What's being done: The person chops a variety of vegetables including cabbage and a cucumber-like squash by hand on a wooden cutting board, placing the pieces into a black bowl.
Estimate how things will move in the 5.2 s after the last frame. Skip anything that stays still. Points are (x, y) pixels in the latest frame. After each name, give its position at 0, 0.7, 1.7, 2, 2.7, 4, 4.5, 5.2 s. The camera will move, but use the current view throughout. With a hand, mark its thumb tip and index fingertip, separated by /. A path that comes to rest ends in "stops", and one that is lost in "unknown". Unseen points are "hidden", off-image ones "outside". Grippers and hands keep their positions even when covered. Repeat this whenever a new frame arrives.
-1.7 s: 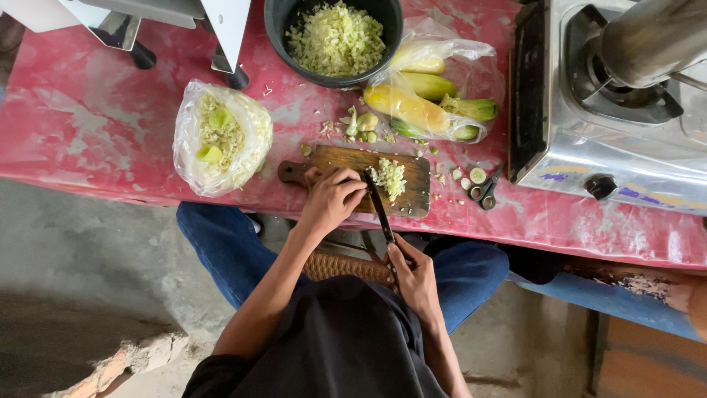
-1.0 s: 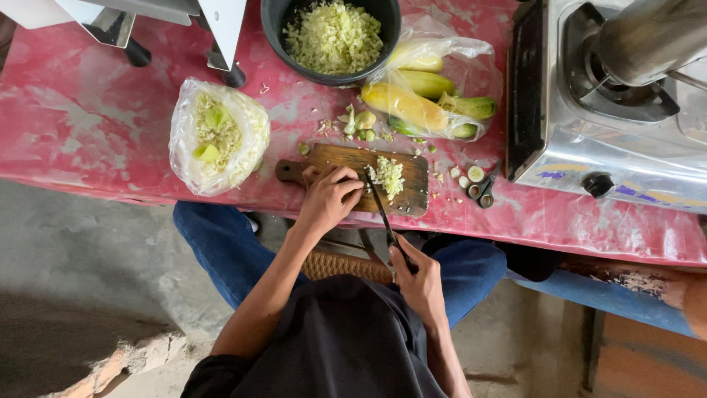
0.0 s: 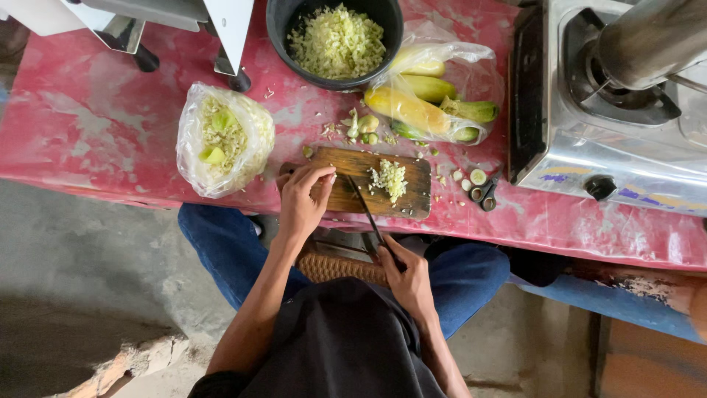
black-handled kitchen knife: (374, 226) (408, 219) (499, 245) (490, 245) (390, 221) (379, 211) stops
larger round cucumber slice: (477, 177) (477, 177) (498, 173) (493, 178) (358, 191) (361, 182) stops
left hand: (331, 176)/(332, 167) (381, 188)/(376, 180) (492, 175)/(494, 165) (479, 176)/(478, 169) (353, 199)/(350, 192) stops
right hand: (382, 251)/(387, 234) (411, 245)/(414, 229) (500, 262)/(486, 250) (492, 263)/(486, 245) (395, 241)/(399, 224) (381, 234)/(387, 214) (379, 238)/(384, 219) (372, 230)/(377, 211)

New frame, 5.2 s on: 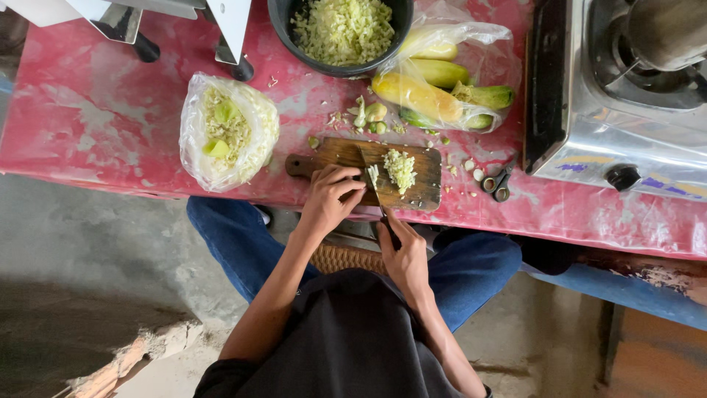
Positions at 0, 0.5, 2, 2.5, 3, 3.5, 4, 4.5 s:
black-handled kitchen knife: (381, 206) (379, 207) (375, 201) (401, 206) (399, 213) (395, 225) stops
left hand: (362, 191)/(361, 185) (360, 189)/(358, 184) (359, 188)/(357, 183) (379, 183)/(370, 159) (372, 188)/(364, 165) (357, 183)/(360, 171) (360, 179)/(352, 178) (374, 181)/(360, 168)
right hand: (379, 225)/(385, 205) (381, 231)/(386, 212) (378, 225)/(384, 207) (404, 230)/(405, 215) (405, 240)/(406, 222) (400, 252)/(399, 234) stops

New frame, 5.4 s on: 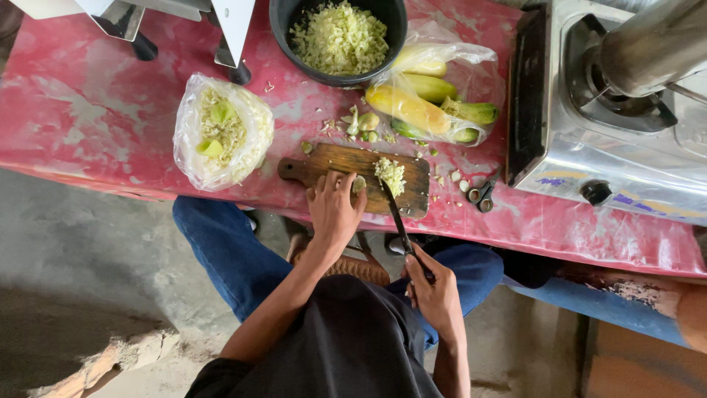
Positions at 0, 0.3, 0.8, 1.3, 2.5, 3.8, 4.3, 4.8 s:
black-handled kitchen knife: (401, 231) (403, 230) (390, 235) (381, 230) (373, 223) (370, 220) (371, 213) (363, 216)
left hand: (362, 190)/(353, 175) (361, 192)/(361, 181) (360, 196)/(361, 181) (354, 192)/(357, 188) (351, 192)/(352, 183) (345, 192)/(348, 185) stops
right hand: (409, 258)/(406, 241) (411, 261)/(410, 241) (393, 262)/(396, 242) (382, 251)/(387, 232) (376, 247)/(384, 231) (374, 246)/(382, 231) (373, 239)/(382, 222) (367, 243)/(375, 228)

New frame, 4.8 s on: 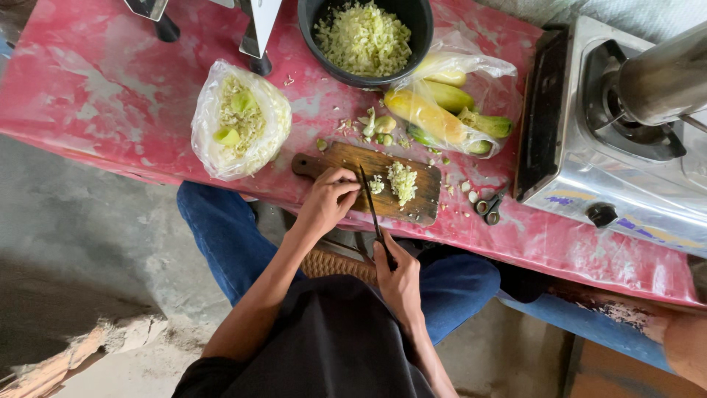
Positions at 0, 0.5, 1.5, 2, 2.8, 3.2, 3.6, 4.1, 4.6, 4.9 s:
black-handled kitchen knife: (374, 219) (383, 215) (413, 223) (485, 245) (493, 252) (413, 230) (388, 230) (385, 230) (385, 230) (384, 222)
small pale cucumber slice: (473, 197) (473, 197) (473, 197) (473, 197) (470, 190) (376, 188) (368, 188) stops
left hand: (356, 192)/(358, 187) (354, 192)/(359, 181) (388, 197)/(394, 177) (464, 200)/(470, 190) (469, 194)/(469, 191) (376, 191)/(378, 183) (364, 195)/(366, 184) (361, 195)/(364, 187) stops
right hand: (377, 246)/(384, 232) (383, 244)/(388, 227) (414, 249)/(412, 236) (485, 261)/(468, 256) (490, 271)/(478, 256) (415, 260)/(418, 244) (392, 259)/(397, 243) (388, 256)/(393, 238) (388, 258)/(393, 238) (384, 246)/(389, 228)

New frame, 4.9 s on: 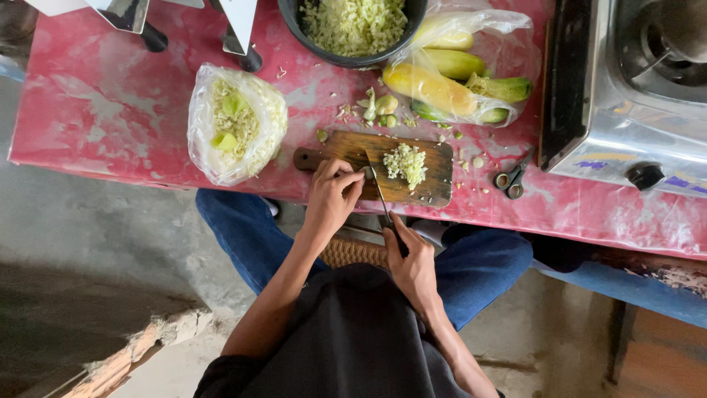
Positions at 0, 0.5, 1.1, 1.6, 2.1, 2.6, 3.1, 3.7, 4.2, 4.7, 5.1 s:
black-handled kitchen knife: (386, 208) (382, 203) (380, 203) (379, 204) (378, 203) (386, 202) (383, 209) (408, 209) (403, 213) (391, 218) (388, 211)
left hand: (360, 182)/(361, 176) (359, 179)/(360, 173) (359, 180)/(360, 174) (358, 181)/(358, 175) (358, 180)/(356, 173) (361, 180)/(360, 166) (372, 189)/(368, 179) (361, 180)/(366, 162) (371, 183)/(369, 171) (364, 181)/(365, 172) (365, 180)/(365, 178)
right hand: (387, 233)/(392, 213) (382, 227)/(389, 205) (384, 230)/(389, 209) (382, 229)/(387, 208) (381, 229)/(387, 209) (390, 235)/(399, 210) (389, 239)/(396, 217) (416, 244)/(418, 223) (407, 245)/(410, 226) (395, 248)/(401, 229) (389, 241)/(396, 220)

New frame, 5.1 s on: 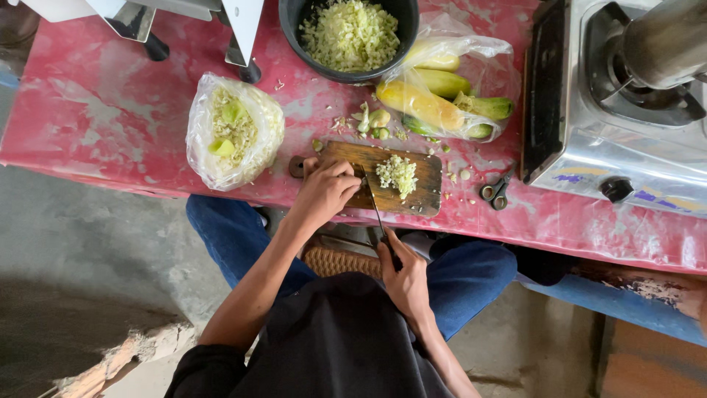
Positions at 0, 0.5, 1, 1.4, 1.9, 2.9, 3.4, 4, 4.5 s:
black-handled kitchen knife: (379, 218) (376, 215) (375, 216) (378, 212) (372, 212) (369, 214) (377, 209) (381, 211) (398, 223)
left hand: (358, 189)/(357, 186) (354, 185)/(355, 181) (351, 185)/(350, 181) (351, 188)/(351, 184) (350, 187)/(353, 183) (346, 188)/(346, 185) (347, 191)/(350, 184) (360, 187)/(352, 170) (386, 222)/(388, 182)
right hand: (381, 246)/(387, 226) (377, 242)/(386, 224) (378, 245)/(385, 224) (381, 239)/(387, 219) (376, 237)/(381, 219) (374, 241)/(379, 223) (380, 235)/(387, 218) (385, 239)/(396, 222) (409, 238)/(393, 230)

